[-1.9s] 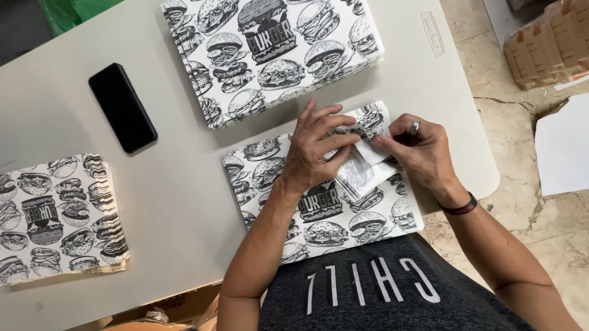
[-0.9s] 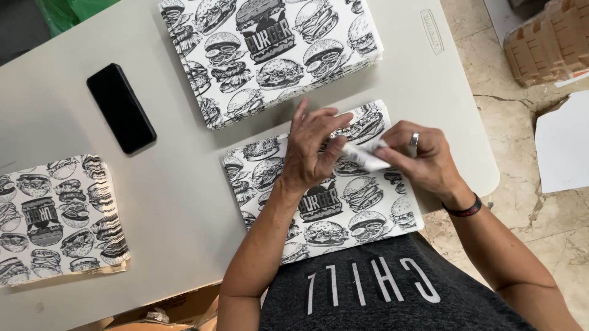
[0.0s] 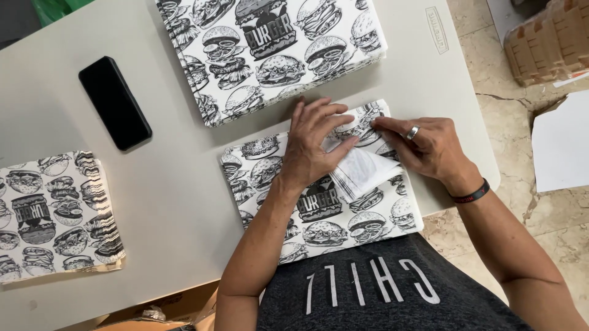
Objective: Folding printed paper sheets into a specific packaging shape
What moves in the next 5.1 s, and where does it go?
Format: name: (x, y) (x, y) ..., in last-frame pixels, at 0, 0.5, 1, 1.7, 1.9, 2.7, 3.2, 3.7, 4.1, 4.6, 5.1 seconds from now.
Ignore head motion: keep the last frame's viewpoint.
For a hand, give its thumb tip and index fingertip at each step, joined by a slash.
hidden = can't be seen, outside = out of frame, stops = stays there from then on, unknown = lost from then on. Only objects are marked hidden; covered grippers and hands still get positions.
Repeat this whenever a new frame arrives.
left hand: (358, 139)/(352, 121) (341, 129)/(338, 150) (354, 132)/(335, 149) (353, 129)/(334, 148) (354, 129)/(335, 146) (342, 127)/(333, 144) (353, 133)/(333, 147) (354, 141)/(343, 124) (352, 137)/(335, 152) (356, 139)/(342, 143) (349, 129)/(336, 147)
right hand: (384, 133)/(372, 120) (399, 118)/(391, 103) (383, 128)/(371, 115) (391, 125)/(381, 111) (388, 132)/(376, 118) (395, 119)/(384, 107) (393, 133)/(384, 118) (397, 119)/(387, 104) (391, 125)/(382, 112) (402, 122)/(394, 108) (393, 126)/(382, 118)

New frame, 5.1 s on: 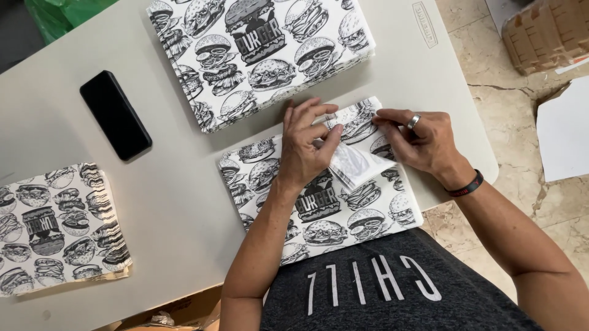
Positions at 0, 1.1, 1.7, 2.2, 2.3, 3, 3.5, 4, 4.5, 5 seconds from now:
left hand: (342, 127)/(331, 146) (339, 125)/(328, 144) (335, 126)/(328, 111) (340, 134)/(327, 153) (341, 131)/(329, 147) (345, 130)/(333, 135) (342, 128)/(328, 147) (345, 132)/(330, 126) (342, 126)/(327, 147) (342, 128)/(325, 148)
right hand: (385, 122)/(374, 115) (384, 140)/(369, 132) (406, 115)/(398, 100) (385, 118)/(375, 103) (384, 121)/(372, 109) (398, 120)/(390, 105) (381, 121)/(372, 112) (393, 114)/(388, 95) (386, 123)/(375, 114) (396, 115)/(388, 101)

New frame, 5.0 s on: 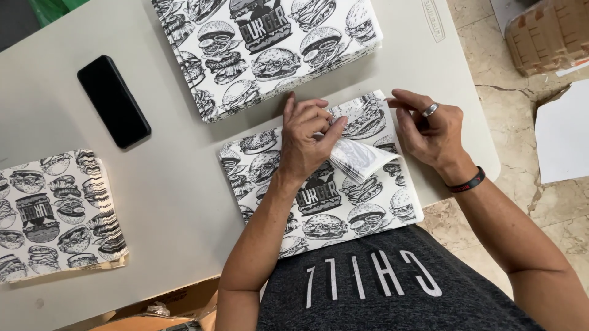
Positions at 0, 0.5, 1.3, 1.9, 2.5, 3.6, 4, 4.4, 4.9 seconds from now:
right hand: (401, 109)/(393, 94) (394, 107)/(382, 97) (393, 109)/(381, 99) (402, 111)/(389, 99) (399, 117)/(388, 106) (390, 123)/(376, 114) (393, 113)/(381, 97) (393, 117)/(378, 107) (393, 113)/(380, 101)

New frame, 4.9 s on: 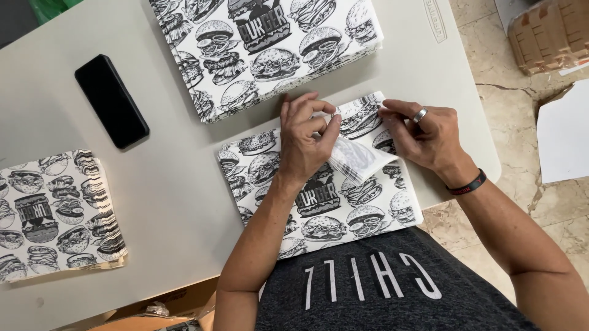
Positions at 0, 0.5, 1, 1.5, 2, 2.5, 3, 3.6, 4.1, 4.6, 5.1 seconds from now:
left hand: (339, 118)/(323, 141) (336, 113)/(327, 129) (343, 117)/(325, 140) (341, 116)/(325, 140) (342, 115)/(323, 139) (339, 117)/(326, 141) (342, 117)/(323, 139) (343, 117)/(323, 139) (342, 116)/(324, 138) (341, 117)/(322, 141) (346, 116)/(336, 120)
right hand: (392, 115)/(380, 103) (397, 112)/(386, 100) (389, 120)/(377, 109) (393, 114)/(380, 100) (387, 124)/(376, 112) (396, 112)/(384, 102) (400, 111)/(388, 100) (388, 119)/(376, 110) (395, 113)/(382, 103) (399, 112)/(389, 101) (380, 126)/(382, 129)

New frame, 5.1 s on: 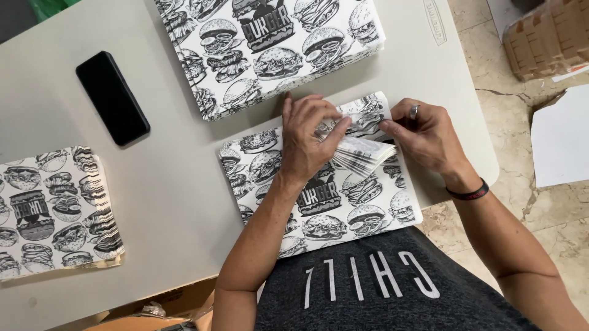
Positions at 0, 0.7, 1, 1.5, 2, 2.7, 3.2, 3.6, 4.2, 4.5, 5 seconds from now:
left hand: (349, 118)/(338, 121) (358, 133)/(341, 137) (359, 138)/(342, 141) (354, 130)/(353, 117) (347, 126)/(348, 116) (348, 127)/(341, 138) (334, 125)/(342, 140) (331, 122)/(345, 135) (341, 141)/(342, 147) (343, 129)/(342, 147) (347, 135)/(336, 141)
right hand: (381, 127)/(383, 130) (383, 114)/(385, 124) (378, 122)/(379, 121) (382, 127)/(381, 130) (383, 126)/(385, 134) (395, 116)/(385, 127) (395, 108)/(390, 94) (397, 113)/(389, 99) (400, 114)/(389, 101) (391, 116)/(382, 100) (395, 116)/(385, 101)

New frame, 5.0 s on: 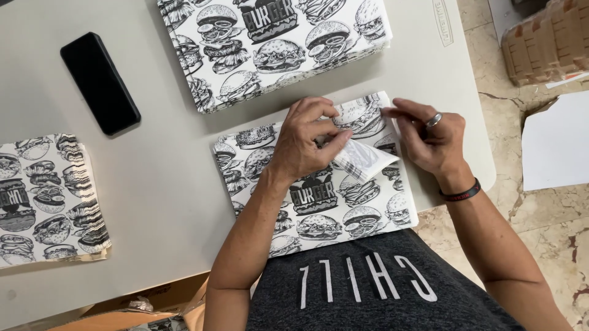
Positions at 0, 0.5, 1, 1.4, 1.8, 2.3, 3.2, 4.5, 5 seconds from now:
left hand: (347, 134)/(336, 140) (349, 134)/(335, 141) (349, 127)/(330, 140) (347, 121)/(328, 140) (349, 123)/(326, 140) (345, 118)/(326, 141) (343, 116)/(325, 137) (341, 114)/(325, 136) (339, 112)/(324, 135)

